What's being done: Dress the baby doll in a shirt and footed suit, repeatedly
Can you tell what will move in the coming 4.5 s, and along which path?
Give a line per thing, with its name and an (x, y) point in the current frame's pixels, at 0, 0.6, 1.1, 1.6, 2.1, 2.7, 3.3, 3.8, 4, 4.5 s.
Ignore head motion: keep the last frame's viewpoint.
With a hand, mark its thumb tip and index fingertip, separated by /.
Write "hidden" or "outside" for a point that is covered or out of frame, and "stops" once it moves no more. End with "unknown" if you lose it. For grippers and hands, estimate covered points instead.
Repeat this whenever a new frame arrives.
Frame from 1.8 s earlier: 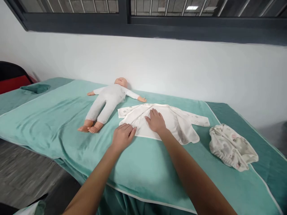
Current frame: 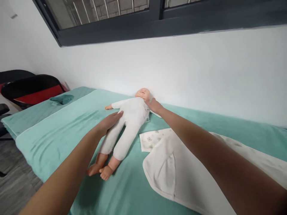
baby doll: (131, 115) (155, 124) outside (259, 210) (257, 205) (251, 198) (246, 192) (269, 207) (262, 200) (245, 191)
white patterned baby shirt: (188, 170) (188, 170) (188, 170) (188, 170) (188, 170) (173, 164) (176, 171) (179, 166) (179, 165) (253, 203)
left hand: (124, 112)/(125, 114) (142, 113)/(150, 124) (240, 181)/(227, 172) unknown

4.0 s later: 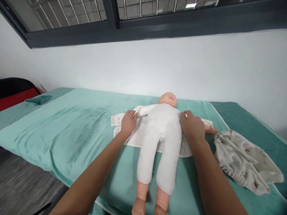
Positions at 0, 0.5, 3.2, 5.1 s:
baby doll: (162, 127) (153, 123) (150, 126) (149, 125)
white patterned baby shirt: (139, 130) (173, 137) (147, 125) (173, 130)
left hand: (136, 113)/(137, 116) (144, 104)/(144, 108) (111, 119)/(112, 111) (170, 113)/(171, 106)
right hand: (183, 113)/(183, 114) (168, 114)/(169, 108) (184, 113)/(183, 111) (192, 111)/(178, 108)

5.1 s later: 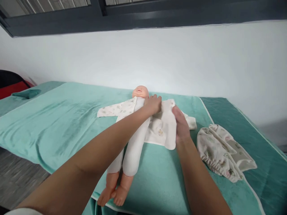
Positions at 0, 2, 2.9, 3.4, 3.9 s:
white patterned baby shirt: (159, 124) (141, 117) stops
left hand: (158, 108)/(160, 101) (140, 98)/(140, 98) (128, 100)/(128, 100) (104, 115)/(102, 108) (102, 113)/(102, 109)
right hand: (172, 105)/(162, 102) (137, 138)/(142, 130) (162, 114)/(162, 117) (183, 120)/(186, 120) (186, 121)/(188, 118)

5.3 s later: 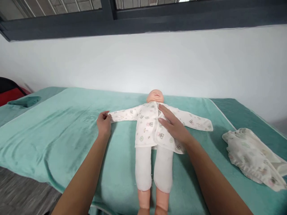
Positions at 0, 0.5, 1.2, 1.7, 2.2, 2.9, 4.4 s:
baby doll: (155, 131) (155, 131) (155, 131) (155, 131) (155, 131) (155, 131) (160, 119)
white patterned baby shirt: (155, 125) (156, 125) (157, 124) (156, 127) (155, 126) (159, 125) (162, 112)
left hand: (111, 115)/(109, 112) (110, 114)/(108, 113) (111, 114)/(109, 113) (111, 114)/(110, 113) (111, 114)/(110, 114) (134, 125)/(135, 129) (148, 108)/(152, 110)
right hand: (159, 117)/(157, 105) (168, 123)/(163, 119) (170, 147)/(165, 146) (157, 107)/(164, 111) (159, 104)/(161, 107) (180, 127)/(180, 128) unknown

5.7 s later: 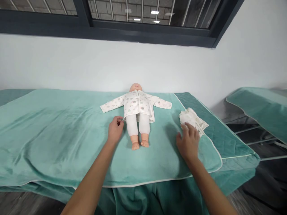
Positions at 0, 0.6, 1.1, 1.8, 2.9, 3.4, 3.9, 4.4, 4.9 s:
white patterned baby pants: (193, 121) (167, 124) (145, 120) (131, 119) (131, 141) (128, 137) (131, 136) (122, 138) (132, 126)
left hand: (122, 121)/(123, 118) (131, 126)/(131, 124) (136, 99)/(131, 99) (119, 62)/(116, 57) (138, 114)/(145, 114) (128, 97)/(139, 91) (118, 103)/(137, 94) (141, 115)/(140, 110) unknown
right hand: (180, 132)/(180, 124) (168, 116)/(168, 117) (150, 82)/(142, 82) unknown

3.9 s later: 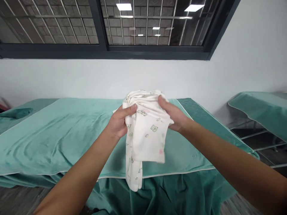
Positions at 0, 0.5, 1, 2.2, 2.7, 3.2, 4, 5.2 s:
white patterned baby pants: (144, 128) (139, 128) (144, 123) (144, 141) (145, 151) (145, 151) (145, 147) (141, 132)
left hand: (140, 105)/(148, 101) (153, 112)/(150, 111) unknown
right hand: (154, 98)/(142, 104) (150, 116)/(143, 117) (154, 99)/(145, 101) (156, 121)/(155, 132) (154, 134)/(152, 139) (155, 135)/(152, 139) (157, 130)/(155, 131) (141, 122)/(141, 121)

